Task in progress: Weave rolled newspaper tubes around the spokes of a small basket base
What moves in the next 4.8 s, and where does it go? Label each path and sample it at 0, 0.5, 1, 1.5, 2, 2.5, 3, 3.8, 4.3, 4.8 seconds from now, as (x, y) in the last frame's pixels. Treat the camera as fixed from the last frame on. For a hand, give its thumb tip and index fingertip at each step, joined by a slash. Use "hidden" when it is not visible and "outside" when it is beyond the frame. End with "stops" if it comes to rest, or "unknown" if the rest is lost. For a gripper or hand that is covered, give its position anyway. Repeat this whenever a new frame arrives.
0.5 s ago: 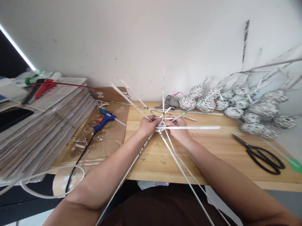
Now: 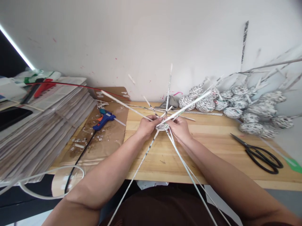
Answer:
woven newspaper basket base with spokes: (163, 126) (175, 122) (167, 128) (166, 128) (163, 129) (165, 128) (165, 128) (163, 127) (162, 128) (161, 130)
right hand: (164, 118)/(165, 121) (170, 118)/(173, 119) (165, 121)/(165, 121) (165, 119)/(166, 122) (163, 120)/(164, 124) (165, 118)/(167, 123) (165, 120)/(166, 123) (164, 118)/(167, 122) (164, 119)/(167, 123) (164, 121)/(165, 127)

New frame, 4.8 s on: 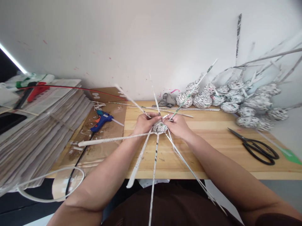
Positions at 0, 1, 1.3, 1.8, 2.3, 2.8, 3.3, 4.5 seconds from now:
left hand: (163, 117)/(159, 117) (162, 117)/(160, 119) (163, 122)/(159, 120) (160, 124)/(159, 122) (161, 123)/(158, 123) (161, 121)/(159, 121) (164, 120)/(161, 118) (162, 117)/(161, 120)
right hand: (162, 119)/(163, 125) (164, 120)/(163, 120) (164, 120)/(163, 120) (164, 120)/(162, 118) (164, 120)/(162, 119) stops

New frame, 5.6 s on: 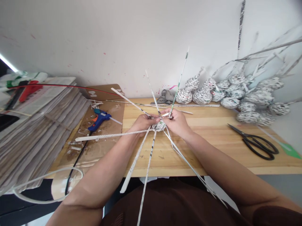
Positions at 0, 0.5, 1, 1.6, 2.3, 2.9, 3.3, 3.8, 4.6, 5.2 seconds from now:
woven newspaper basket base with spokes: (159, 126) (156, 122) (155, 122) (156, 122) (159, 123) (159, 124) (158, 123) (156, 123) (132, 124) (53, 183)
left hand: (163, 121)/(160, 118) (159, 115)/(156, 114) (159, 115)/(155, 114) (159, 114)/(155, 113) (159, 115)/(156, 114) (159, 116)/(156, 116) (159, 116)/(156, 115) (157, 115)/(154, 115) (123, 112)/(126, 115) (34, 173)/(47, 165)
right hand: (164, 118)/(161, 114) (164, 109)/(162, 107) (164, 111)/(162, 109) (159, 116)/(164, 110) (161, 116)/(163, 109) (160, 116)/(163, 110) (159, 114)/(163, 110) (160, 113)/(161, 113) (153, 119)/(158, 124) (82, 127)/(88, 125)

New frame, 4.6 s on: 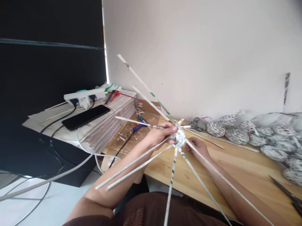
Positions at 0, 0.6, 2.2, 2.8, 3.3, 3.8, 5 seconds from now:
woven newspaper basket base with spokes: (179, 137) (125, 156) (142, 134) (154, 130) (163, 127) (166, 131) (167, 133)
blue hot glue gun: (141, 123) (140, 122) (183, 127) (203, 132) (219, 137) (207, 139) (192, 130)
left hand: (178, 128)/(174, 130) (122, 145)/(122, 143) (144, 128)/(140, 127) unknown
right hand: (185, 139)/(187, 145) (132, 126)/(133, 126) (181, 141)/(180, 137) (198, 146)/(198, 141) (216, 141)/(207, 138) (203, 143)/(195, 142) (189, 135)/(193, 142)

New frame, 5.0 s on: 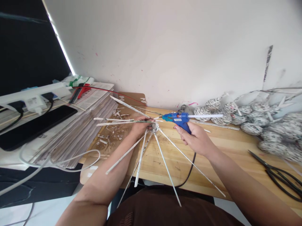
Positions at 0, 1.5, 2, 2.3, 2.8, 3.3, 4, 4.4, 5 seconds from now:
blue hot glue gun: (180, 120) (177, 127) (187, 123) (190, 120) (188, 121) (188, 122) (183, 123) stops
right hand: (177, 127)/(181, 133) (177, 135)/(179, 132) (186, 125)/(181, 132) (188, 133)/(181, 127) (188, 134)/(181, 128) (188, 131)/(183, 134) (179, 134)/(178, 134) (179, 133)/(179, 135) (179, 133)/(182, 137)

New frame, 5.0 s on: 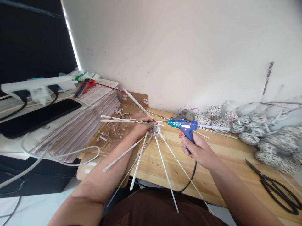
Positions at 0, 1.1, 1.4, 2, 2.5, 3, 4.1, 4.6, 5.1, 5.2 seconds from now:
woven newspaper basket base with spokes: (156, 130) (156, 130) (156, 130) (156, 130) (156, 130) (156, 131) (157, 139) (157, 146) (156, 145) (156, 143)
blue hot glue gun: (186, 127) (186, 127) (186, 127) (186, 127) (186, 127) (184, 127) (168, 124) (154, 124) (140, 123) (140, 123)
left hand: (158, 123)/(155, 124) (158, 124)/(155, 123) (159, 124)/(155, 124) (159, 124)/(156, 124) (159, 124)/(155, 124) (159, 124)/(157, 125) (161, 132)/(162, 131) (161, 138)/(164, 136) (159, 137)/(159, 137) (159, 134)/(159, 134)
right hand: (181, 136)/(183, 140) (183, 136)/(179, 137) (182, 135)/(180, 138) (183, 136)/(183, 140) (183, 136)/(187, 142) (180, 137)/(186, 142) (169, 122)/(164, 130) unknown

